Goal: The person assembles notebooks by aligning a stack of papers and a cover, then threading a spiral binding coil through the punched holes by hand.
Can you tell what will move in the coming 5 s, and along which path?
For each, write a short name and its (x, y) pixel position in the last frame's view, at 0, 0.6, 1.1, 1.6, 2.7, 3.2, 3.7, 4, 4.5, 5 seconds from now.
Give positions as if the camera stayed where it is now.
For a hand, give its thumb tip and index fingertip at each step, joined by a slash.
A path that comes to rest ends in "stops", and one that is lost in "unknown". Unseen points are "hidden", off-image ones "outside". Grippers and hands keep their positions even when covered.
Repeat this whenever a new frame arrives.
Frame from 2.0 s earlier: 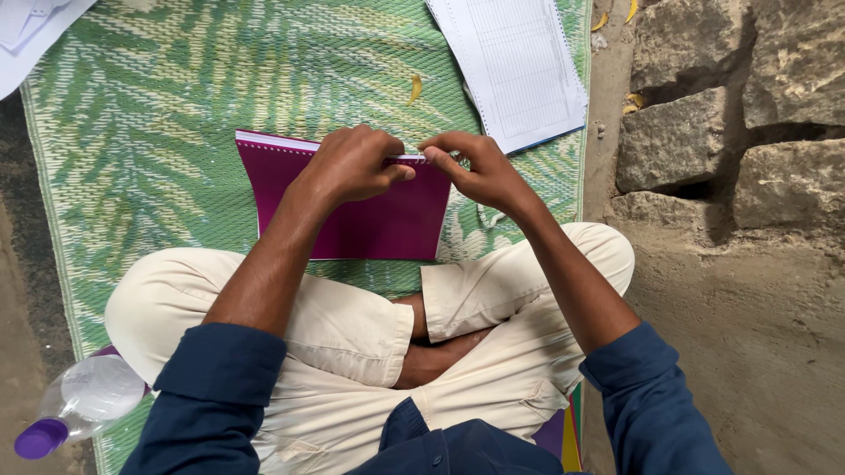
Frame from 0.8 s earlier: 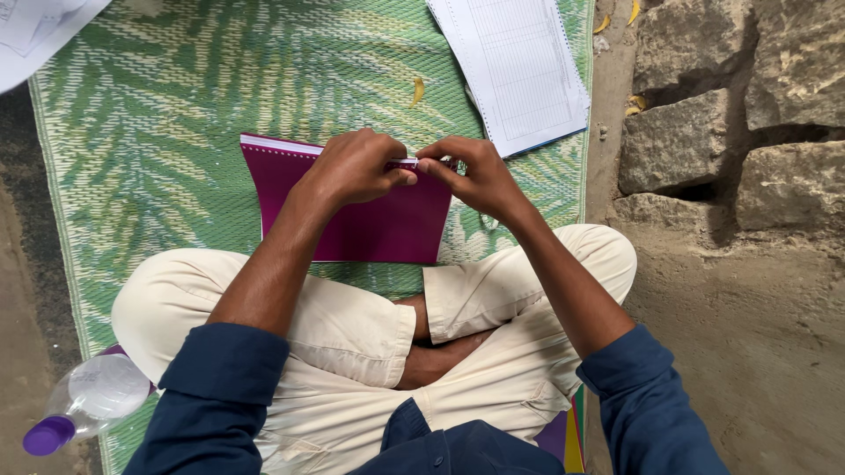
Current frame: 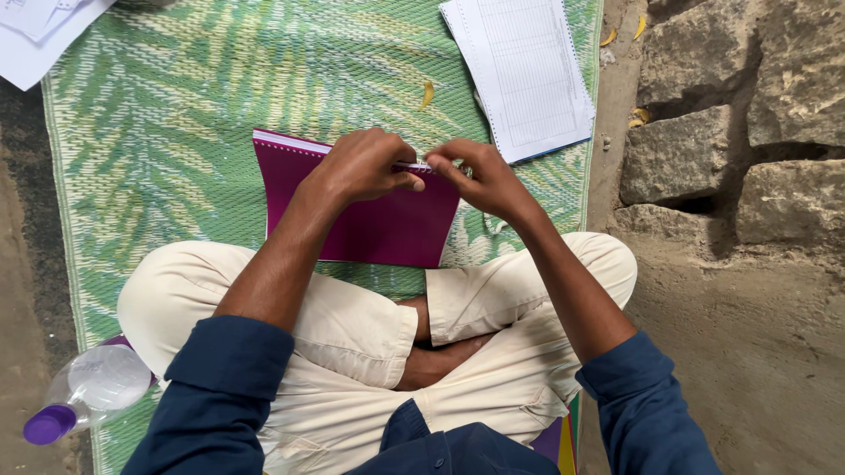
magenta-covered notebook: (362, 210) (364, 206) (365, 206) (373, 199) (407, 92) (412, 125) (378, 211) (371, 205) (366, 211) (365, 210)
white spiral binding coil: (452, 166) (453, 162) (450, 166) (475, 181) (521, 143) (537, 129) (476, 170) (486, 144) (472, 155) (469, 158)
left hand: (421, 191)/(399, 180) (412, 182)/(390, 171) (409, 181)/(393, 176) (406, 169)/(389, 162) (324, 96)/(339, 87) (338, 148)/(325, 112) (415, 182)/(388, 175) (413, 174)/(386, 169) (413, 179)/(387, 172) (414, 182)/(386, 175)
right hand: (430, 164)/(426, 160) (435, 168)/(436, 159) (432, 205)/(429, 146) (432, 201)/(432, 183) (473, 137)/(474, 124) (488, 164)/(483, 155) (443, 228)/(441, 217) (467, 163)/(491, 114) (423, 160)/(423, 153) (428, 159)/(430, 150)

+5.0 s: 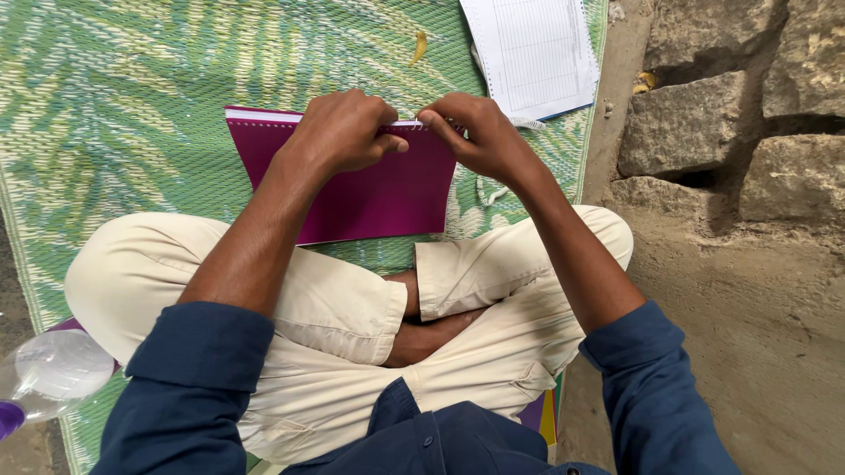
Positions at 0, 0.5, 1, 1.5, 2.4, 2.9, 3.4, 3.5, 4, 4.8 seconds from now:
white spiral binding coil: (467, 127) (465, 127) (456, 128) (453, 132) (447, 134) (454, 135) (455, 126) (455, 127) (463, 132) (468, 129)
left hand: (406, 152)/(376, 142) (405, 156)/(373, 144) (406, 155)/(376, 142) (402, 159)/(375, 148) (404, 163)/(374, 150) (395, 159)/(375, 145) (392, 153)/(374, 144) stops
right hand: (422, 127)/(425, 116) (415, 129)/(415, 123) (410, 135)/(416, 115) (414, 139)/(419, 126) (412, 140)/(411, 128) (411, 135)/(414, 133) (420, 136)/(425, 119) (414, 147)/(420, 115) (421, 128)/(420, 123) (413, 134)/(416, 124)

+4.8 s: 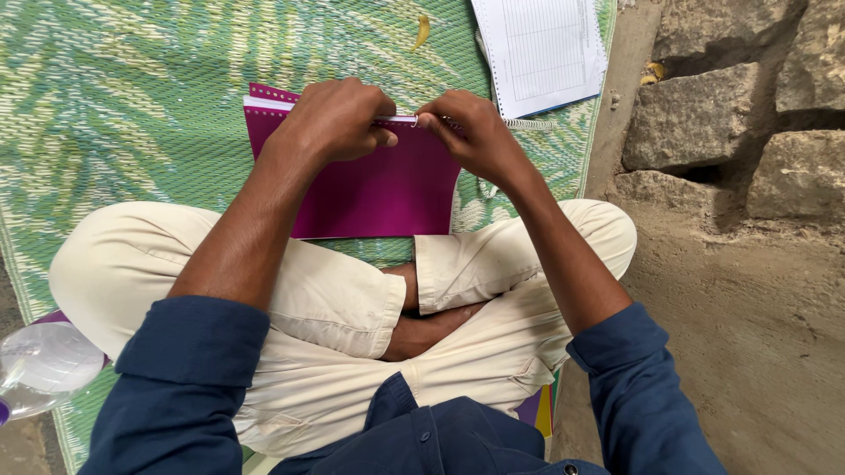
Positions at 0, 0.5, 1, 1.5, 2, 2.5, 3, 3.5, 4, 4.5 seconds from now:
magenta-covered notebook: (362, 169) (363, 169) (362, 170) (364, 169) (381, 163) (397, 117) (397, 105) (421, 23) (413, 38) (410, 52)
white spiral binding coil: (473, 123) (472, 122) (467, 123) (465, 123) (484, 128) (503, 118) (536, 104) (533, 104) (529, 107) (523, 110)
left hand: (390, 144)/(380, 132) (393, 144)/(380, 131) (392, 145)/(381, 131) (392, 144)/(374, 133) (403, 139)/(392, 128) (397, 95)/(385, 97) (333, 54)/outside (368, 26)/(357, 11) (359, 53)/(351, 29) (365, 63)/(357, 40)
right hand: (416, 126)/(419, 117) (417, 122)/(415, 116) (412, 125)/(410, 112) (422, 116)/(436, 126) (454, 164)/(445, 105) (459, 141)/(461, 111) (491, 132)/(495, 112) (492, 109)/(493, 100) (473, 106)/(476, 96) (470, 110)/(473, 103)

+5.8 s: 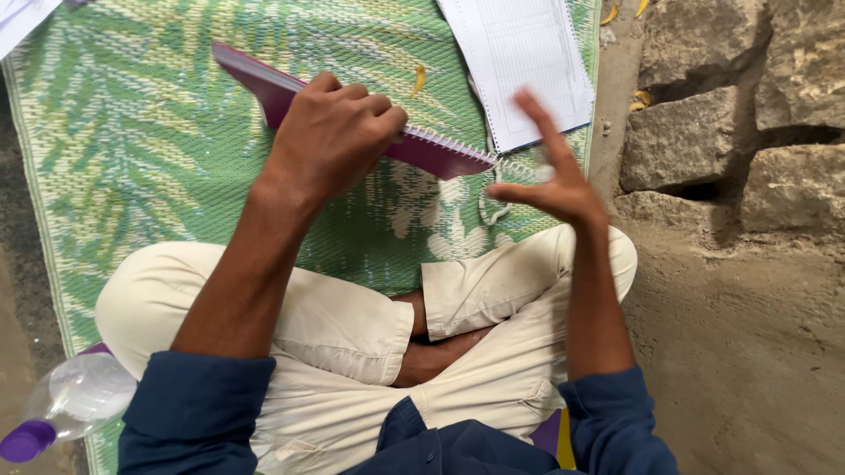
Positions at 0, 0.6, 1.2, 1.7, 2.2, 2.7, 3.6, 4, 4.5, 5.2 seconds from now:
magenta-covered notebook: (357, 121) (362, 201) (363, 192) (365, 194) (365, 195) (368, 201) (373, 205) stops
white spiral binding coil: (478, 156) (437, 158) (451, 145) (452, 151) (451, 154) (422, 161) (452, 160) (452, 160) (434, 167) (439, 168)
left hand: (384, 129)/(383, 129) (391, 172)/(380, 165) (394, 153)/(378, 154) (392, 158)/(378, 161) (395, 159)/(380, 160) (388, 174)/(379, 163) (356, 185)/(356, 166) stops
right hand: (488, 199)/(515, 96) (422, 160)/(425, 153) (417, 152)/(419, 138) (409, 159)/(410, 140) (411, 156)/(417, 148) (407, 174)/(416, 161) (414, 168)/(413, 150) (415, 169)/(419, 161) (426, 170)/(424, 162) (421, 178)/(423, 162)

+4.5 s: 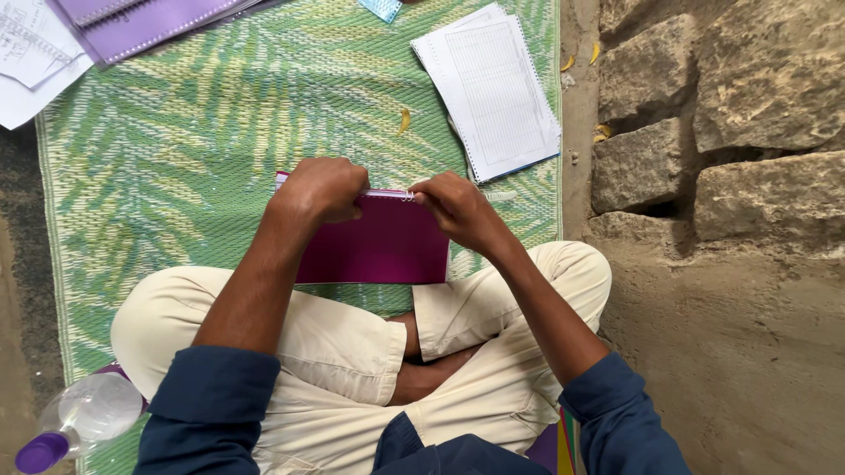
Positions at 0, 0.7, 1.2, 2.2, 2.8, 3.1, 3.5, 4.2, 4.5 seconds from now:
left hand: (352, 216)/(356, 200) (351, 215)/(351, 200) (377, 206)/(379, 204) (377, 206)/(372, 204) (372, 205)/(367, 202) (371, 205)/(369, 201) (373, 206)/(368, 201) (380, 207)/(369, 199) (380, 207)/(369, 199)
right hand: (415, 199)/(414, 192) (411, 207)/(412, 192) (402, 215)/(408, 194) (420, 211)/(423, 180) (424, 190)/(430, 185) (401, 193)/(404, 187) (394, 193)/(394, 181) (398, 190)/(399, 185) (395, 203)/(396, 182)

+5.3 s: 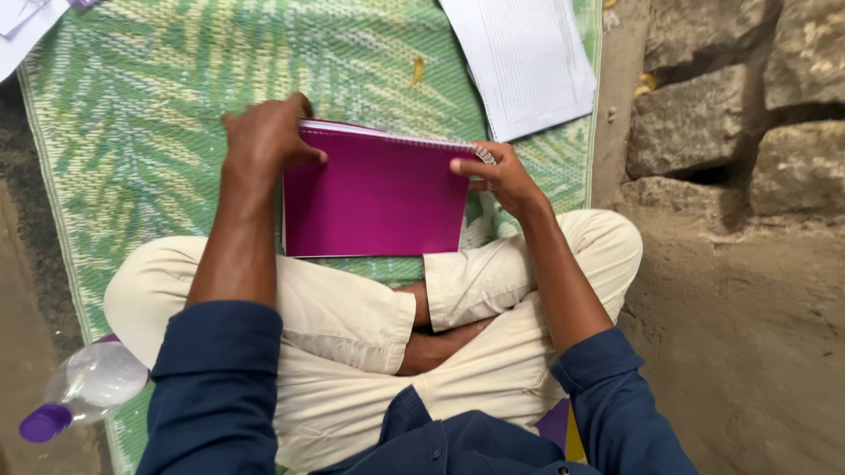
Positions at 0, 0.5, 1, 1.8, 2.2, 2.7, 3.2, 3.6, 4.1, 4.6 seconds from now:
magenta-covered notebook: (378, 190) (378, 133) (404, 98) (390, 182) (373, 180) (371, 185) (367, 186) stops
white spiral binding coil: (467, 149) (478, 91) (501, 115) (487, 126) (461, 116) (474, 131) (463, 134) (462, 134) (452, 135) (444, 134)
left hand: (325, 164)/(300, 116) (318, 82)/(314, 85) (359, 109)/(348, 88) (362, 160)/(351, 89) (368, 152)/(347, 137) (366, 155)/(350, 138) (365, 157)/(353, 139) (366, 158)/(354, 139) (365, 159)/(350, 141) (363, 158)/(354, 151)
right hand: (449, 174)/(448, 159) (459, 151)/(458, 144) (468, 131)/(471, 127) (455, 203)/(456, 182) (462, 182)/(486, 133) (390, 139)/(398, 122) (391, 140)/(399, 130) stops

